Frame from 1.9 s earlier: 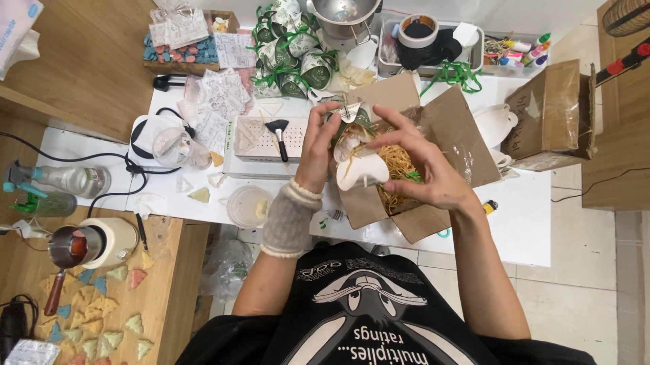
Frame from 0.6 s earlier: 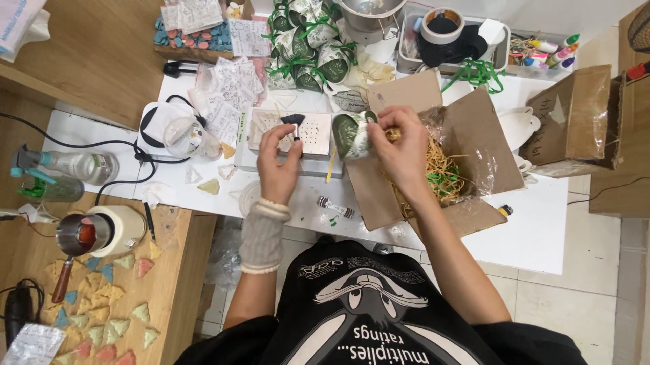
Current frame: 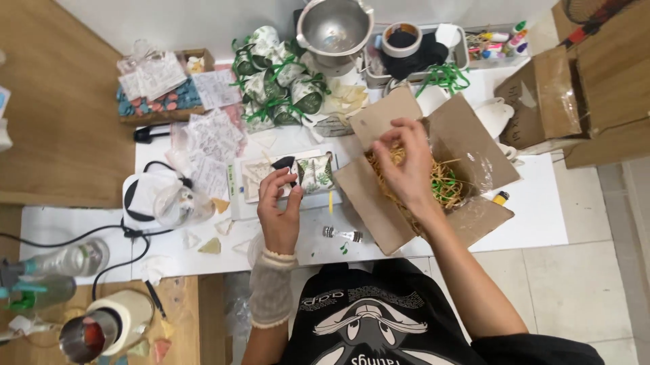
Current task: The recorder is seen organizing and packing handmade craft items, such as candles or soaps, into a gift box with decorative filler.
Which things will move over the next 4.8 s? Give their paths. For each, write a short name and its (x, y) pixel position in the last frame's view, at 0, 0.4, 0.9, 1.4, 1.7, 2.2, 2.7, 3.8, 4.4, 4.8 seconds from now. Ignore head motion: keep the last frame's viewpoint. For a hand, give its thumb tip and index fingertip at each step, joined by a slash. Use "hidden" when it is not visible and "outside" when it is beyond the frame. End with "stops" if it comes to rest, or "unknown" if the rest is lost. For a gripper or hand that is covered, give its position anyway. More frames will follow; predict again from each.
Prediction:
green and white patterned paper gift box: (314, 173) (326, 159) stops
green ribbon strip: hidden hidden (429, 75) (485, 87) (446, 88) (390, 140) (381, 159) (420, 177) (457, 188) (470, 190)
small turquoise-handled scissors: (461, 222) (461, 222) (461, 222) (461, 222) (461, 222) (461, 222) (461, 222) (498, 211) (489, 206) (495, 209)
left hand: (299, 189)/(296, 178) (349, 160)/(347, 151) (391, 178)/(388, 170) (482, 116)/(475, 99) (427, 138)/(445, 132) (400, 187)/(420, 183) (378, 202)/(394, 198) (446, 191)/(430, 172) (459, 223)/(450, 168) (471, 221)/(463, 167)
right hand: (376, 143)/(385, 141) (465, 76)/(461, 71) (445, 64)/(435, 59) (515, 73)/(486, 64) (507, 42)/(481, 15) (388, 61)/(358, 37) (397, 89)/(409, 76) (486, 214)/(485, 216) (485, 212)/(460, 212) (482, 215)/(464, 209)

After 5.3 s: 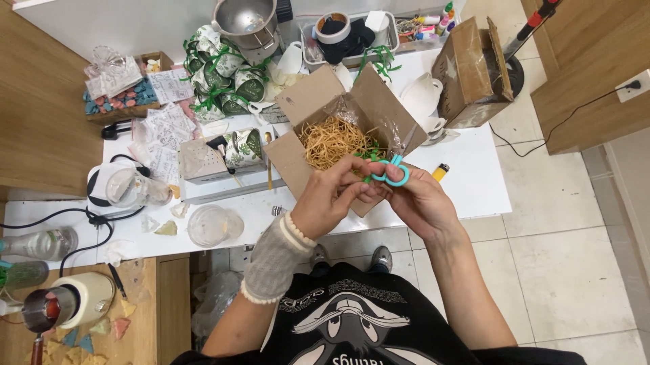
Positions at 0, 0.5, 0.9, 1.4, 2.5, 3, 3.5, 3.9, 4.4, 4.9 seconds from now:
green ribbon strip: (372, 174) (347, 169) (341, 147) (353, 172) (351, 167) (414, 160) (420, 151) (428, 152) (454, 181) (414, 152)
small turquoise-handled scissors: (395, 164) (365, 139) (383, 129) (388, 186) (408, 174) (451, 196) (443, 193) stops
left hand: (362, 184)/(364, 168) (344, 184)/(360, 169) (341, 177)/(349, 157) (359, 188)/(368, 163) (356, 187)/(367, 155) (399, 187)/(428, 144) (433, 192)/(439, 140) (440, 193)/(453, 138) (450, 162)/(436, 132) (410, 161)/(410, 166)
right hand: (396, 165)/(374, 169) (365, 146)/(351, 151) (380, 141)/(372, 130) (397, 203)/(410, 197) (413, 193)/(422, 192) (447, 207)/(458, 207) (448, 187)/(448, 189) (444, 164)/(431, 164) (472, 183)/(468, 187) (449, 122)/(450, 130)

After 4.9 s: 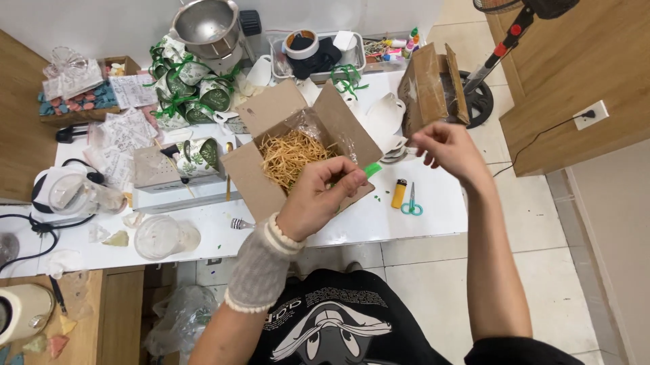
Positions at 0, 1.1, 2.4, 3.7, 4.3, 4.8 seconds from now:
green ribbon strip: (370, 170) (300, 178) (281, 177) (295, 182) (275, 200) (291, 202)
yellow lighter: (399, 194) (356, 184) (320, 187) (349, 168) (364, 173) hidden
left hand: (365, 179)/(367, 184) (290, 175)/(292, 179) (273, 176)/(274, 178) (287, 181)/(292, 183) (275, 204)/(277, 204) (285, 227)/(289, 225)
right hand: (414, 141)/(416, 149) (317, 184)/(318, 187) (319, 162)/(308, 177) (357, 143)/(343, 154) (404, 158)/(407, 151) (284, 165)/(282, 167)

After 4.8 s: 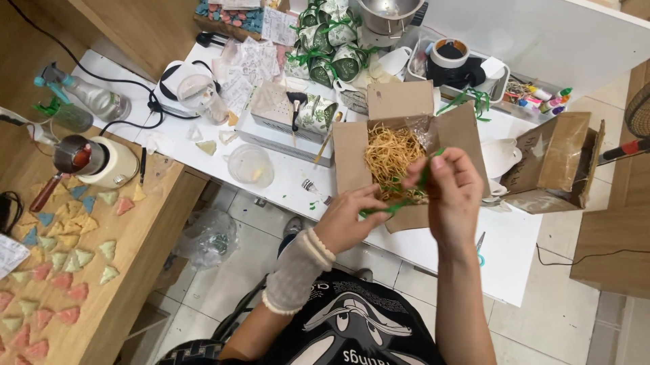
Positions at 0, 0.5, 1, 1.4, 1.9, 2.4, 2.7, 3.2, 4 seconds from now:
green ribbon strip: (408, 193) (322, 119) (328, 117) (312, 111) (337, 128) (326, 138) (320, 135) (322, 133) (325, 132)
left hand: (381, 210)/(381, 210) (309, 121)/(312, 111) (318, 118)/(317, 114) (255, 86)/(254, 86) (276, 119)/(279, 118) (324, 153)/(325, 156) (319, 143)/(317, 143) (305, 138)/(306, 131) (257, 108)/(263, 101)
right hand: (435, 159)/(431, 160) (338, 118)/(341, 120) (336, 124)/(341, 119) (369, 138)/(369, 137) (355, 147)/(357, 149) (328, 133)/(330, 127) (323, 149)/(325, 147) (323, 152)/(325, 152) (419, 161)/(423, 161)

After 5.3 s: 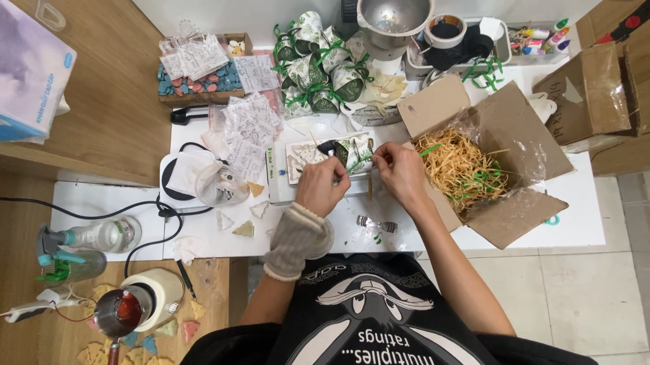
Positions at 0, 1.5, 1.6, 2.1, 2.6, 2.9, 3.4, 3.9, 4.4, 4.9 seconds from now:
left hand: (346, 176)/(342, 178) (365, 164)/(365, 159) (363, 164)/(363, 160) (363, 160)/(357, 157) (355, 171)/(350, 166) (350, 162)/(349, 158) (354, 165)/(350, 165) (345, 173)/(337, 173) (342, 166)/(337, 168) (352, 186)/(356, 154)
right hand: (376, 156)/(378, 156) (375, 161)/(371, 149) (371, 161)/(365, 156) (372, 158)/(370, 160) (363, 173)/(361, 160) (367, 159)/(362, 151) (359, 159)/(359, 162) (376, 165)/(378, 164) (382, 156)/(385, 155) (370, 167)/(370, 148)

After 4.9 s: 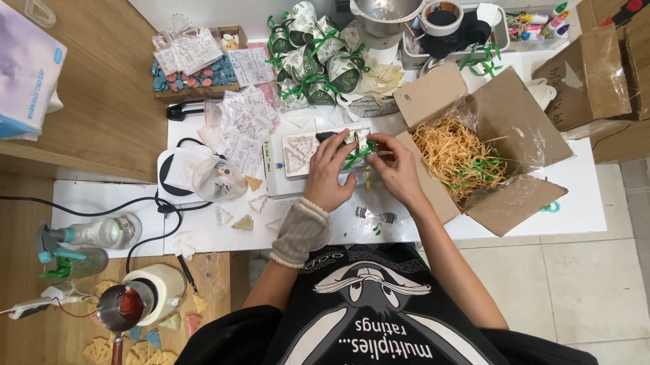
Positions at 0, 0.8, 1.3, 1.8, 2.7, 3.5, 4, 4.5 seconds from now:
left hand: (352, 177)/(355, 144) (358, 167)/(353, 148) (340, 170)/(342, 132) (343, 157)/(346, 153) (348, 164)/(347, 155) (307, 190)/(307, 185) (275, 282)/(274, 250) unknown
right hand: (370, 157)/(370, 137) (362, 147)/(369, 144) (369, 148)/(374, 144) (356, 165)/(351, 157) (376, 155)/(384, 145) (416, 189)/(417, 187) (398, 190)/(401, 188) (385, 170)/(386, 166)

